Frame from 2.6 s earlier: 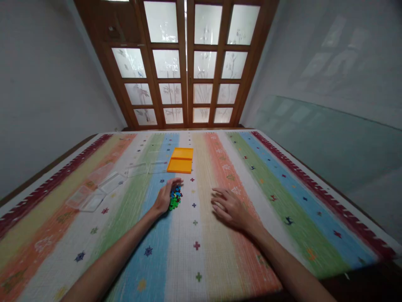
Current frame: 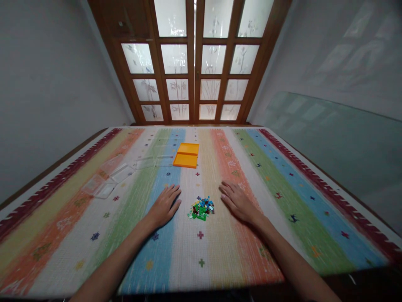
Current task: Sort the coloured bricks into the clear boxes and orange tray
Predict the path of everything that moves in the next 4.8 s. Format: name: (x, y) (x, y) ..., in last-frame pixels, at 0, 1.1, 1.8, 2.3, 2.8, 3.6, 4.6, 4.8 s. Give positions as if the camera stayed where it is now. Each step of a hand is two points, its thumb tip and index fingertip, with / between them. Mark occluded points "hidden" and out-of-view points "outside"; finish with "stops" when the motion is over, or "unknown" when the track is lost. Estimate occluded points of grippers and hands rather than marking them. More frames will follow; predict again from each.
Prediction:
orange hinged tray: (187, 155) (186, 156) (201, 169) stops
clear hinged plastic box: (165, 157) (165, 157) (165, 157) (165, 157) (164, 156) (176, 173) stops
clear hinged plastic box: (146, 159) (146, 159) (146, 159) (146, 159) (146, 159) (146, 159) (145, 164) (147, 170)
left hand: (181, 202)/(183, 194) (180, 202)/(183, 193) (179, 201)/(182, 192) (174, 185)/(176, 178) (169, 169)/(172, 169) (180, 188)/(184, 188) (151, 176)/(153, 176) (152, 186)/(155, 186)
right hand: (223, 196)/(218, 189) (188, 167)/(187, 167) (204, 184)/(203, 187) (206, 185)/(205, 187) stops

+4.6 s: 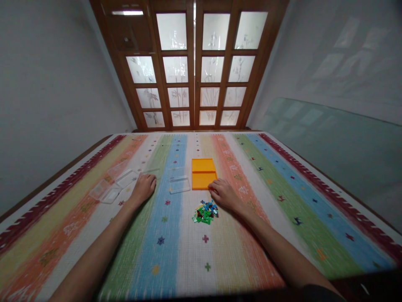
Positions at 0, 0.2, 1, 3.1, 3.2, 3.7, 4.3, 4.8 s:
clear hinged plastic box: (150, 169) (152, 175) (155, 185) stops
clear hinged plastic box: (122, 174) (122, 174) (122, 174) (231, 179) stops
clear hinged box with white label: (105, 192) (105, 192) (105, 192) (106, 191) (106, 191) (134, 175) (217, 199) (257, 184)
left hand: (155, 180)/(157, 181) (156, 191)/(159, 191) (134, 188)/(137, 182) (116, 198)/(116, 199) (116, 199)/(117, 200) (142, 190)/(144, 187) (203, 214)/(212, 203) (176, 208)/(179, 202)
right hand: (212, 191)/(209, 191) (212, 190)/(209, 191) (212, 191)/(209, 191) (233, 190)/(232, 193) (233, 190)/(232, 193) (229, 193)/(227, 183) (230, 210)/(224, 209) (256, 196)/(254, 198)

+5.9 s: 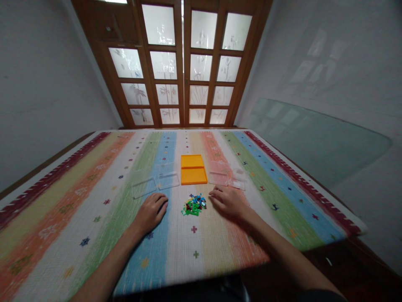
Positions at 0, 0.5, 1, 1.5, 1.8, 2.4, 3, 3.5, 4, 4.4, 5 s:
small white brick: hidden hidden hidden hidden hidden hidden (190, 201) (152, 181) (143, 184) stops
left hand: (167, 204)/(170, 202) (166, 204)/(169, 202) (178, 204)/(182, 204) (184, 197)/(186, 198) (190, 199)/(191, 201) (190, 199)/(191, 199) (189, 202)/(190, 203) (153, 184)/(153, 181) (144, 186)/(144, 181) (149, 186)/(151, 182) (191, 199)/(195, 200)

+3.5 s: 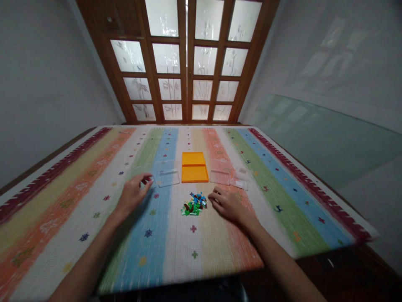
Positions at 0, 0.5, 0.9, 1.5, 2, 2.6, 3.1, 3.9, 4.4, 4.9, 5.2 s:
small white brick: (151, 179) (142, 181) stops
small light blue brick: hidden hidden hidden (192, 196) (172, 178) stops
small green brick: hidden hidden hidden hidden hidden hidden (183, 209) (191, 172) (189, 177) stops
left hand: (152, 182)/(153, 178) (143, 183)/(144, 178) (148, 183)/(151, 179) (191, 197)/(195, 198) (173, 181)/(174, 183) (169, 181)/(172, 182) (182, 211)/(183, 213) (192, 173)/(192, 175) (186, 172)/(188, 173) (178, 199)/(172, 207) (177, 199)/(171, 208)
right hand: (213, 199)/(210, 202) (213, 199)/(210, 202) (213, 199)/(210, 202) (212, 200)/(210, 202) (212, 200)/(210, 202) (212, 200)/(210, 202) (212, 200)/(210, 202) (212, 200)/(210, 202) (213, 200)/(209, 202) (200, 198)/(196, 200) (197, 198)/(191, 199)

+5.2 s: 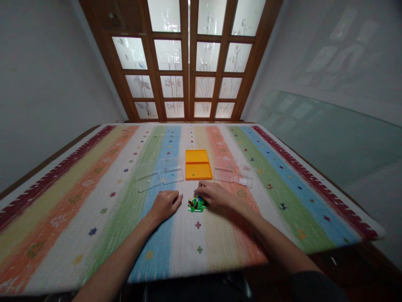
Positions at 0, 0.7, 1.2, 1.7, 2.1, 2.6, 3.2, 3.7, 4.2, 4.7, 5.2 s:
small dark red brick: hidden (210, 204) (221, 190) (223, 174) stops
tiny pale brick: hidden hidden hidden hidden hidden (187, 198) (239, 175) (243, 176) (243, 180) stops
small green brick: hidden hidden hidden hidden hidden hidden hidden hidden hidden (189, 204) (184, 191)
left hand: (181, 196)/(176, 205) (181, 197)/(175, 205) (182, 196)/(175, 205) (181, 197)/(175, 205) (182, 197)/(176, 205) (181, 198)/(176, 205) (182, 197)/(175, 205) (182, 197)/(175, 205) (182, 199)/(178, 206) (187, 206)/(188, 208) (184, 193)/(185, 194)
right hand: (200, 195)/(195, 196) (211, 205)/(214, 205) (223, 192)/(221, 193) (226, 175)/(224, 178) (201, 188)/(196, 188) (190, 198)/(191, 198) (239, 175)/(238, 177) (243, 177)/(241, 179) (220, 189)/(217, 190) (218, 193)/(215, 193) (218, 193)/(215, 194)

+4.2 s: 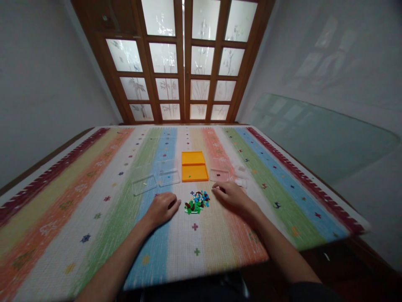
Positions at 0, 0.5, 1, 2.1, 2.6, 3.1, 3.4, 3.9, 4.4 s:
small green brick: hidden (185, 206) (181, 193) (190, 173) stops
small dark red brick: hidden hidden hidden hidden (187, 204) (217, 173) (223, 173) stops
left hand: (179, 201)/(174, 208) (184, 208)/(185, 210) (180, 195)/(182, 195) (184, 206)/(189, 207) (178, 200)/(182, 200) (180, 203)/(183, 203) stops
right hand: (216, 189)/(213, 191) (215, 193)/(212, 194) (215, 194)/(212, 195) (214, 194)/(211, 195) (186, 207)/(188, 208) (218, 175)/(217, 176) (225, 173)/(224, 174) (214, 189)/(212, 190) (207, 201)/(201, 202)

